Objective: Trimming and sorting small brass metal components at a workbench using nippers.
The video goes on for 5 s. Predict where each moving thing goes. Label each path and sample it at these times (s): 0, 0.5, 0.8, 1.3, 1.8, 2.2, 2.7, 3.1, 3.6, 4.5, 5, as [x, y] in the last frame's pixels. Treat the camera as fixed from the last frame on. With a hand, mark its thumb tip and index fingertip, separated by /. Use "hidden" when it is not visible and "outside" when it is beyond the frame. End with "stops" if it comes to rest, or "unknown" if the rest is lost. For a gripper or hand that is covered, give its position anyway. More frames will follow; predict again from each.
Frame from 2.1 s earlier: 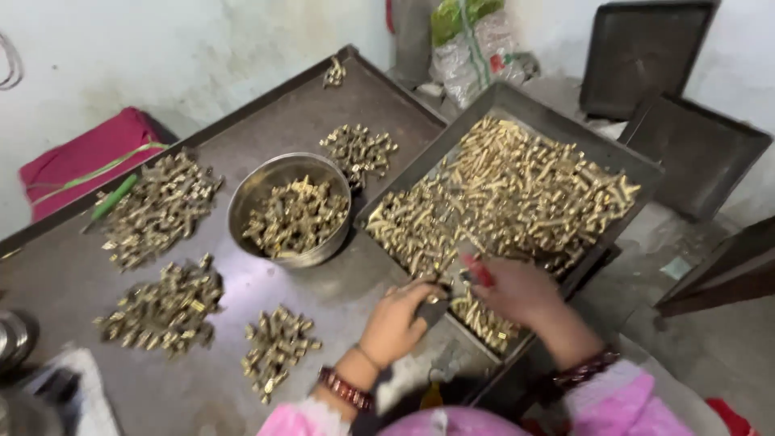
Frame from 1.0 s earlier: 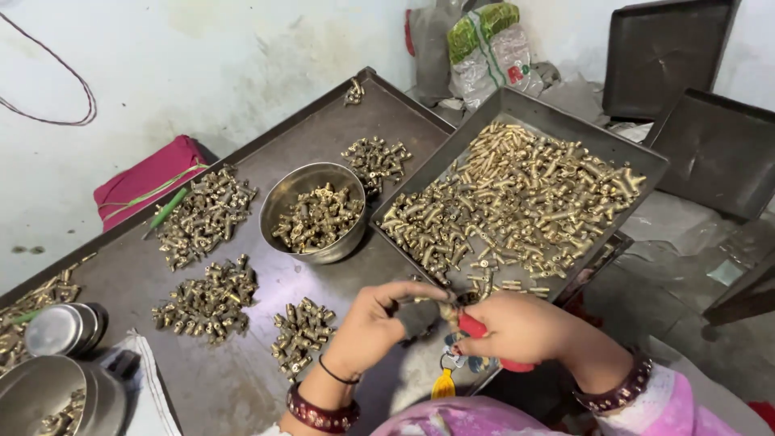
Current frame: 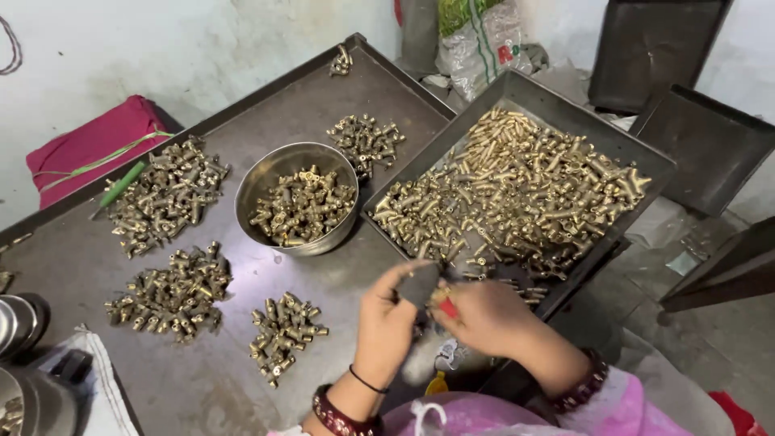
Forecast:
red-handled nippers: [448, 309] [502, 277] [466, 268] [471, 290] [419, 319] [431, 321] [456, 306] [504, 257] [490, 241] [427, 360] [448, 397]
dark grey gripping pad: [418, 285] [444, 297] [405, 280] [386, 291] [370, 269] [390, 250] [435, 289] [444, 292] [418, 279] [414, 285] [425, 316]
blue patterned cloth scrap: [481, 304] [485, 283] [474, 290] [451, 306] hidden hidden hidden [491, 262] [460, 252] [420, 406] outside
small brass fitting: hidden hidden hidden [412, 282] [387, 306] [419, 307] hidden hidden hidden hidden hidden
small brass fitting: hidden hidden hidden hidden hidden hidden hidden hidden [441, 253] [411, 334] [418, 354]
left hand: [426, 281]/[433, 266] [438, 299]/[452, 282] [403, 286]/[418, 277] [390, 283]/[401, 271] [373, 252]/[409, 248] [390, 252]/[404, 231] [441, 282]/[452, 270] [440, 294]/[451, 277] [420, 288]/[421, 253] [420, 274]/[458, 269] [435, 305]/[471, 291]
right hand: [432, 309]/[434, 296] [494, 299]/[501, 287] [480, 280]/[479, 272] [456, 290]/[447, 287] [422, 346]/[438, 331] [417, 368]/[416, 371] [450, 313]/[469, 309] [492, 279]/[507, 273] [470, 259]/[476, 256] [415, 377]/[429, 344] [426, 414]/[409, 405]

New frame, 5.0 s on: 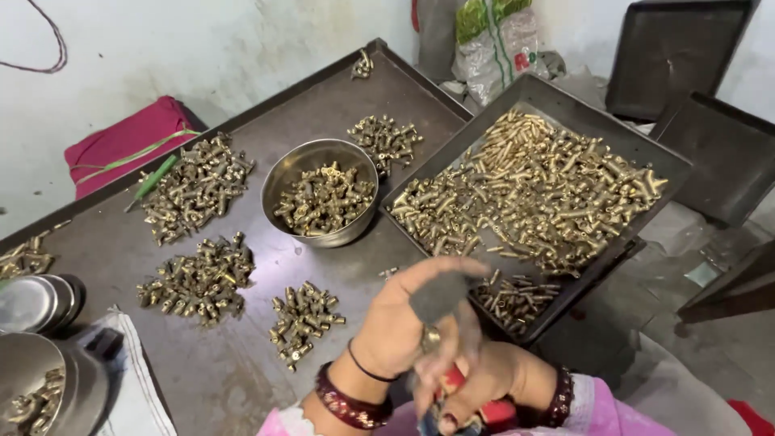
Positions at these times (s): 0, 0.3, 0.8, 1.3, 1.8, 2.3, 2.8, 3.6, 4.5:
red-handled nippers: [458, 384] [482, 330] [499, 279] [480, 253] [456, 332] [431, 324] [448, 349] [497, 278] [467, 336]
dark grey gripping pad: [438, 296] [447, 285] [441, 285] [399, 286] [396, 272] [409, 253] [452, 279] [446, 292] [409, 272]
blue patterned cloth scrap: [446, 421] [463, 353] [484, 281] [468, 260] [450, 359] [446, 372] [442, 387] [477, 283] [461, 361]
left hand: [448, 286]/[483, 272] [457, 281]/[471, 273] [434, 292]/[446, 276] [401, 287]/[411, 277] [400, 270]/[412, 258] [412, 251]/[430, 244] [461, 273]/[481, 259] [443, 293]/[454, 277] [413, 278]/[421, 268]
right hand: [437, 399]/[420, 392] [467, 342]/[469, 326] [494, 293]/[492, 273] [474, 270]/[476, 253] [444, 359]/[443, 344] [432, 333]/[443, 321] [429, 371]/[441, 360] [484, 290]/[488, 277] [456, 359]/[480, 347]

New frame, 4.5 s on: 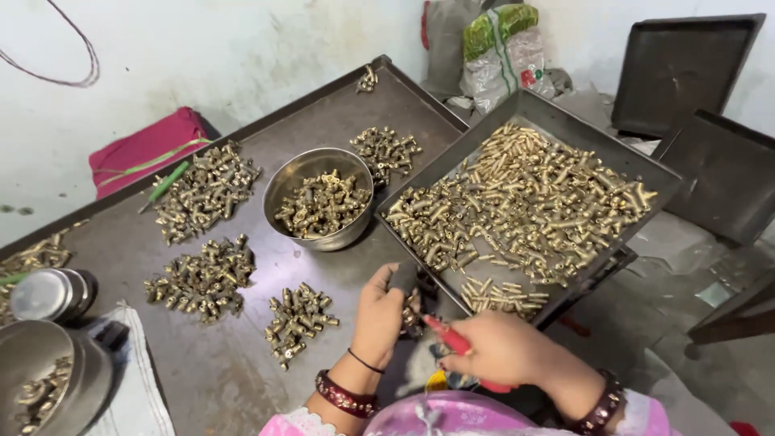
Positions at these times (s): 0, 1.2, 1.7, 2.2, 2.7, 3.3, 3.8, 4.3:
red-handled nippers: [455, 342] [432, 356] [500, 336] [481, 254] [462, 257] [452, 323] [442, 358] [471, 303]
dark grey gripping pad: [403, 277] [402, 268] [460, 281] [401, 274] [398, 276] [415, 301] [419, 270] [438, 278]
blue patterned cloth scrap: [448, 366] [415, 394] [491, 365] [469, 311] [449, 265] [449, 359] [420, 397] hidden
small brass fitting: hidden hidden hidden hidden [427, 283] [429, 284] [420, 320] [459, 286]
left hand: [406, 283]/[415, 274] [409, 261]/[431, 260] [469, 282]/[480, 270] [400, 279]/[411, 267] [404, 295]/[407, 245] [419, 298]/[421, 272] [426, 256]/[451, 255] [443, 273]/[453, 264]
right hand: [443, 363]/[468, 352] [413, 377]/[413, 376] [484, 364]/[478, 360] [480, 266]/[493, 264] [456, 275]/[461, 262] [431, 346]/[431, 343] [420, 387]/[429, 384] [455, 306]/[461, 300]

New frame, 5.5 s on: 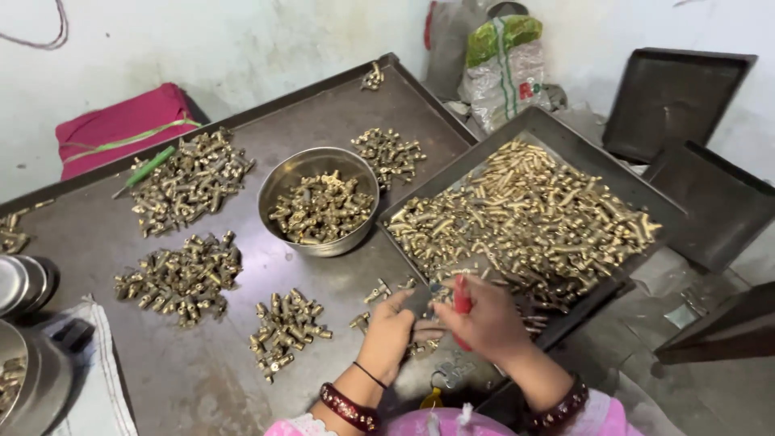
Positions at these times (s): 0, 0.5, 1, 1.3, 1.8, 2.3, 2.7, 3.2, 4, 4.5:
red-handled nippers: [461, 302] [471, 362] [442, 372] [448, 372] [506, 323] [482, 260] [462, 275] [476, 296] [424, 349] [405, 357]
dark grey gripping pad: [418, 302] [432, 342] [441, 285] [429, 287] [449, 299] [408, 290] [426, 305] [394, 309] [369, 314] [392, 289]
blue patterned cloth scrap: [441, 297] [460, 391] [430, 408] [435, 408] [489, 334] [476, 323] [465, 314] [450, 302] hidden hidden
small brass fitting: hidden hidden hidden hidden hidden hidden hidden [422, 314] [395, 329] hidden
left hand: [417, 309]/[430, 293] [439, 341]/[449, 327] [447, 286]/[473, 276] [433, 289]/[463, 303] [443, 300]/[456, 277] [401, 303]/[414, 280] [421, 314]/[435, 294] [400, 309]/[412, 294] [382, 291]/[415, 300] [392, 294]/[401, 273]
right hand: [436, 308]/[448, 288] [457, 383]/[475, 366] [425, 403]/[416, 403] [437, 403]/[422, 395] [486, 331]/[486, 329] [479, 258]/[488, 264] [463, 283]/[467, 268] [448, 315]/[455, 288] [420, 366]/[432, 361] [408, 365]/[418, 360]

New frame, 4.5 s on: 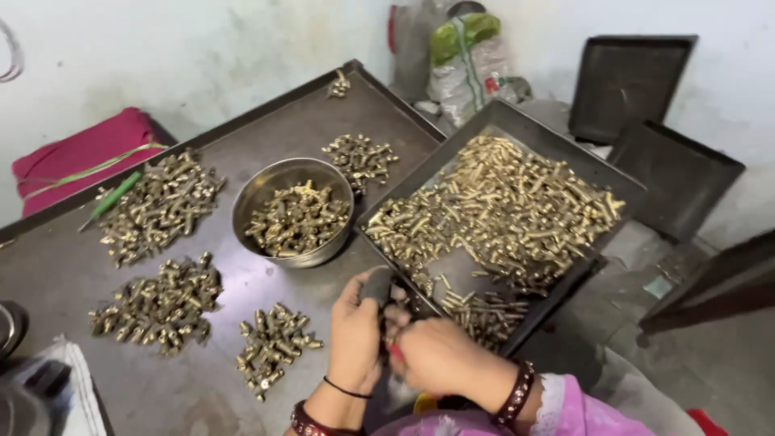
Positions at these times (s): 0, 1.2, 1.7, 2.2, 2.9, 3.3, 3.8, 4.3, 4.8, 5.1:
red-handled nippers: [397, 352] [523, 300] [480, 274] [432, 341] [486, 343] [430, 381] [353, 333] [364, 365] [387, 368] [493, 266]
dark grey gripping pad: [377, 287] [463, 296] [401, 302] [398, 377] [379, 393] [371, 410] [292, 377] [309, 386] [345, 380] [256, 362]
blue patterned cloth scrap: hidden [496, 307] [459, 326] [420, 346] [427, 346] [387, 378] [377, 379] [366, 381] [366, 375] hidden
left hand: [377, 291]/[385, 270] [456, 301]/[470, 281] [404, 305]/[412, 296] [392, 385]/[395, 359] [384, 393]/[388, 372] [378, 408]/[383, 404] [296, 386]/[294, 353] [310, 389]/[319, 366] [337, 391]/[343, 359] [267, 366]/[257, 344]
right hand: [401, 360]/[410, 354] [501, 306]/[499, 293] [498, 271]/[501, 274] [414, 356]/[409, 335] [446, 367]/[441, 353] [404, 406]/[400, 391] [357, 348]/[374, 333] [351, 372]/[344, 349] [373, 390]/[373, 366] [477, 273]/[488, 269]

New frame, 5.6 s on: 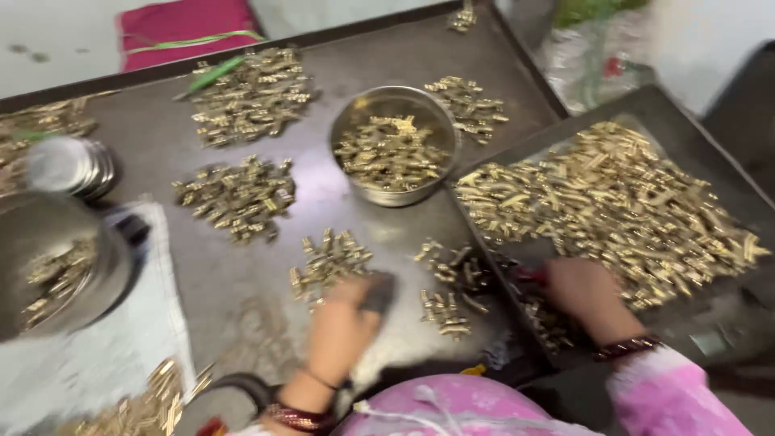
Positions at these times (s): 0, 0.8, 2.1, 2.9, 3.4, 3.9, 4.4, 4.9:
red-handled nippers: [536, 276] [489, 363] [428, 341] [567, 257] [521, 263] [466, 354] [471, 361] [421, 267]
dark grey gripping pad: [378, 294] [422, 346] [362, 334] [332, 275] [401, 315] [427, 352] [408, 350] [359, 310]
blue patterned cloth scrap: hidden [442, 333] [405, 329] [528, 254] [493, 294] [446, 346] [424, 338] hidden
left hand: [369, 310]/[378, 279] [432, 341]/[438, 339] [364, 338]/[373, 318] [337, 282]/[335, 259] [398, 331]/[408, 301] [424, 353]/[436, 337] [413, 345]/[422, 340] [361, 317]/[372, 291]
right hand: [547, 284]/[559, 284] [453, 348]/[450, 330] [418, 337]/[400, 321] [541, 261]/[538, 242] [528, 275]/[534, 267] [455, 352]/[452, 332] [443, 352]/[435, 330] [433, 263]/[435, 263]

